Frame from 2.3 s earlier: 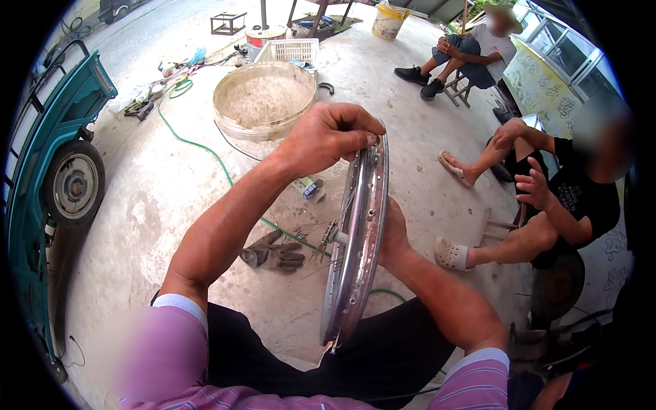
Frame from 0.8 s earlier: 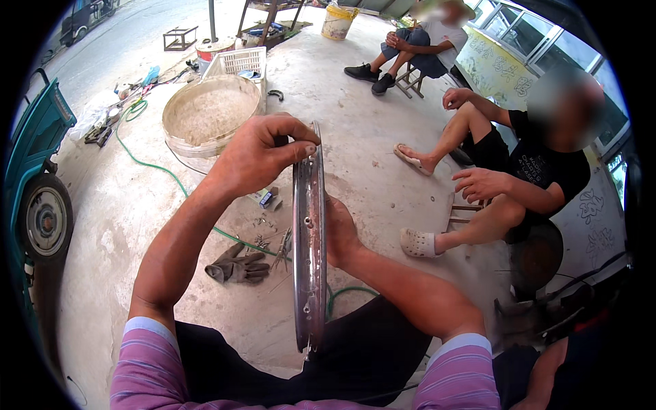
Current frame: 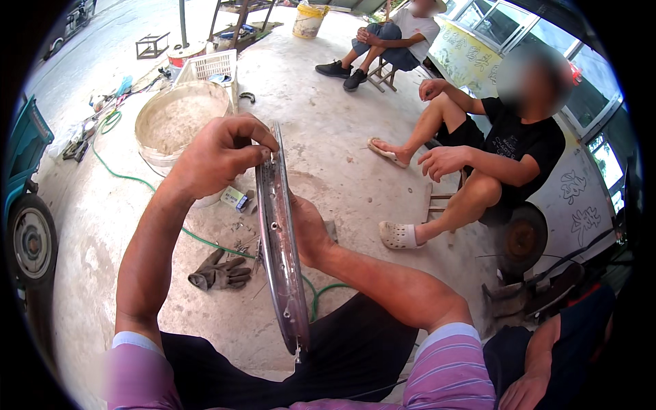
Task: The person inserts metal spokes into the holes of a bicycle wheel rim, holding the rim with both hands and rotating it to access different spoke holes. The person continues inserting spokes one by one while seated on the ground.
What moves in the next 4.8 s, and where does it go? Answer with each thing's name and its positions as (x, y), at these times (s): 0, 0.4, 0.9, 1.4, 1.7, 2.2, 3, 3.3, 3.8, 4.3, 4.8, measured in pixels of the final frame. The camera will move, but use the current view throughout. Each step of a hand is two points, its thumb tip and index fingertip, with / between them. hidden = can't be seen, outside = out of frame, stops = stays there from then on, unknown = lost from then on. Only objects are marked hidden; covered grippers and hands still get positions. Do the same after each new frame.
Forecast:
metal wheel rim with hub and spokes: (281, 238) (282, 242) (285, 240) (280, 241) (279, 241) (276, 241) (252, 238) stops
left hand: (269, 155)/(271, 151) (268, 153)/(270, 149) (281, 157)/(285, 149) (282, 150)/(283, 139) (280, 146)/(279, 128) (285, 142)/(281, 127) (252, 137)/(263, 128) (258, 137)/(271, 127) (261, 141)/(273, 131) (258, 141)/(270, 131) (264, 145)/(276, 136)
right hand: (283, 185)/(267, 208) (281, 189)/(266, 204) (293, 182)/(266, 203) (293, 186)/(278, 205) (293, 191)/(282, 205) (289, 199)/(278, 206) (281, 252)/(283, 248) (277, 240)/(284, 232) (289, 235)/(291, 230) (284, 230)/(290, 227) (282, 256)/(283, 254)

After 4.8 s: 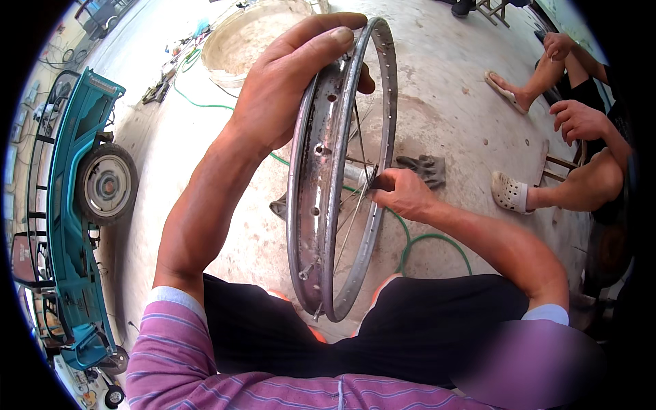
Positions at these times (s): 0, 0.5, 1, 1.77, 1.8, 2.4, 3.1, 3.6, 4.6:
metal wheel rim with hub and spokes: (341, 171) (343, 170) (351, 176) (388, 213) (388, 215) (390, 212) (388, 203) (382, 182) (374, 189)
left hand: (342, 35)/(364, 30) (338, 29)/(361, 23) (347, 32)/(362, 22) (427, 100)/(438, 93) (432, 112)/(443, 105) (433, 137)/(457, 113) (421, 111)/(433, 96) (381, 72)/(395, 50) (378, 84)/(392, 81)
right hand: (376, 193)/(379, 191) (378, 189)/(389, 185) (404, 174)/(387, 167) (408, 141)/(405, 151) (412, 139)/(408, 150) (497, 102)/(479, 111) (497, 88)/(471, 94) (417, 65)/(405, 63) (397, 93)/(377, 104)

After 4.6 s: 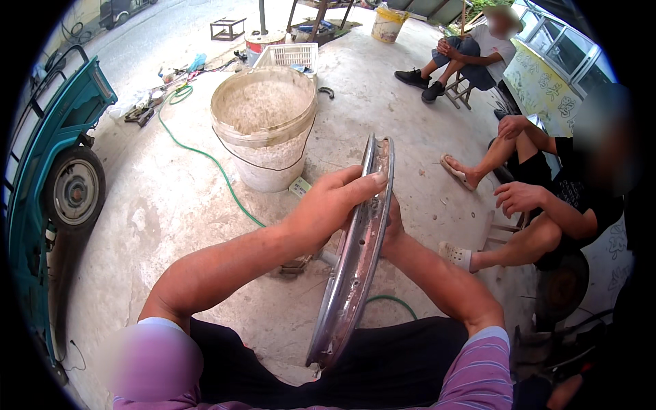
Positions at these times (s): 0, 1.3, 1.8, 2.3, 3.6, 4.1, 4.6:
metal wheel rim with hub and spokes: (352, 252) (345, 212) (343, 210) (343, 210) (344, 215) (352, 212) (386, 243)
thin metal spoke: hidden (393, 177) (390, 172) (391, 169) hidden hidden (417, 224)
left hand: (375, 181)/(379, 176) (367, 201)/(369, 211) (364, 200)/(366, 209) (365, 204)/(367, 215) (366, 227)/(368, 235) (378, 231)/(383, 234) (374, 217)/(370, 217)
right hand: (375, 180)/(358, 187) (379, 171)/(375, 191) (373, 169)/(371, 190) (370, 173)/(366, 182) (372, 170)/(361, 173) (376, 164)/(369, 169) (439, 181)/(425, 202)

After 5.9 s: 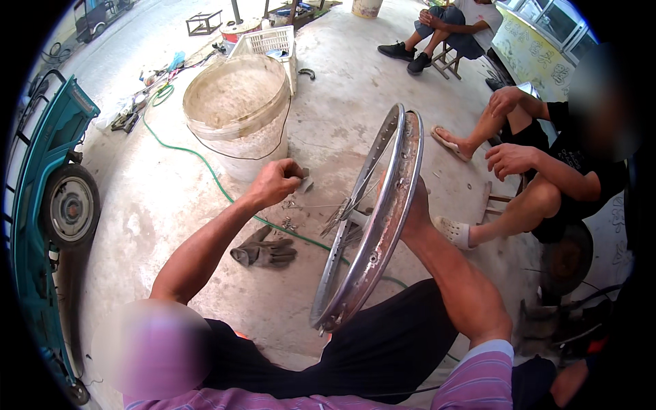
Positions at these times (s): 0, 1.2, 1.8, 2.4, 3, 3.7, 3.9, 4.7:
metal wheel rim with hub and spokes: (369, 218) (358, 230) (362, 229) (360, 228) (361, 233) (366, 228) (372, 226) (372, 225)
left hand: (296, 181)/(298, 179) (371, 195)/(382, 188) (381, 214)/(403, 196) (370, 199)/(390, 180) (384, 206)/(394, 192) (292, 224)/(291, 223) (306, 249)/(308, 244) (306, 244)/(306, 242)
right hand: (396, 164)/(386, 176) (375, 168)/(365, 172) (382, 164)/(368, 169) (381, 169)/(363, 172) (398, 174)/(375, 173) (406, 179)/(403, 184) (411, 164)/(409, 186) (411, 167)/(406, 191)

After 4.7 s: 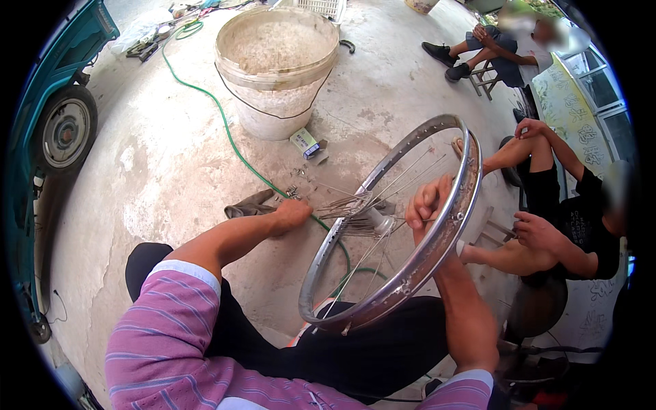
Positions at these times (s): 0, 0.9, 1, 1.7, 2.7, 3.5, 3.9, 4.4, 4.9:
metal wheel rim with hub and spokes: (393, 223) (374, 229) (372, 241) (369, 241) (374, 238) (372, 233) (371, 233) (375, 232) (373, 206)
small metal spoke nipple: hidden (429, 132) (440, 162) (430, 175) hidden hidden hidden hidden hidden
left hand: (303, 217)/(302, 215) (419, 133)/(428, 128) (440, 159)/(449, 155) (425, 172)/(433, 171) (416, 170)/(424, 161) (413, 161)/(421, 153) (408, 159)/(422, 157) (433, 143)/(442, 128) (419, 116)/(412, 83)
right hand: (449, 177)/(435, 199) (399, 189)/(389, 209) (387, 195)/(380, 217) (383, 195)/(372, 217) (390, 189)/(368, 211) (388, 185)/(366, 207) (389, 184)/(366, 205) (386, 177)/(378, 186) (400, 149)/(396, 180)

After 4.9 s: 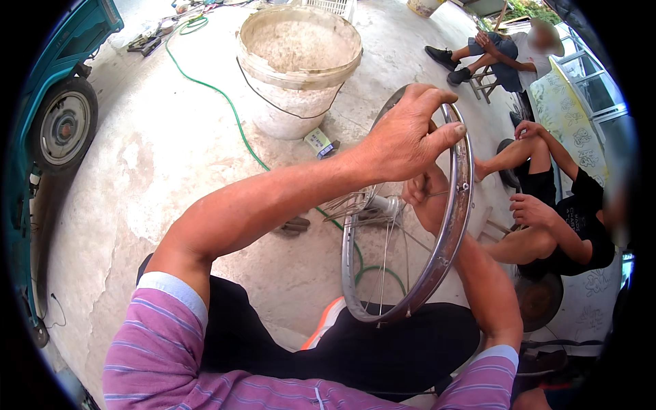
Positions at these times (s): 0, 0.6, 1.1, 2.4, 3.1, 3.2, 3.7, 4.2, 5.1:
metal wheel rim with hub and spokes: (407, 207) (417, 205) (429, 219) (410, 197) (404, 191) (405, 190) (436, 201) (402, 196) (416, 200)
thin metal spoke: hidden hidden hidden hidden hidden hidden (439, 239) (425, 183) hidden
left hand: (459, 130)/(449, 99) (400, 181)/(396, 161) (422, 186)/(421, 185) (452, 193)/(440, 127) (468, 198)/(451, 132) (467, 197)/(451, 133) (458, 199)/(452, 136) (454, 203)/(454, 141) (456, 229)/(471, 162)
right hand: (428, 155)/(423, 183) (447, 155)/(441, 181) (467, 179)/(457, 203) (429, 156)/(412, 161) (396, 208)/(400, 205) (397, 209)/(402, 207) (414, 209)/(406, 207) (410, 188)/(398, 196) (410, 196)/(402, 203)

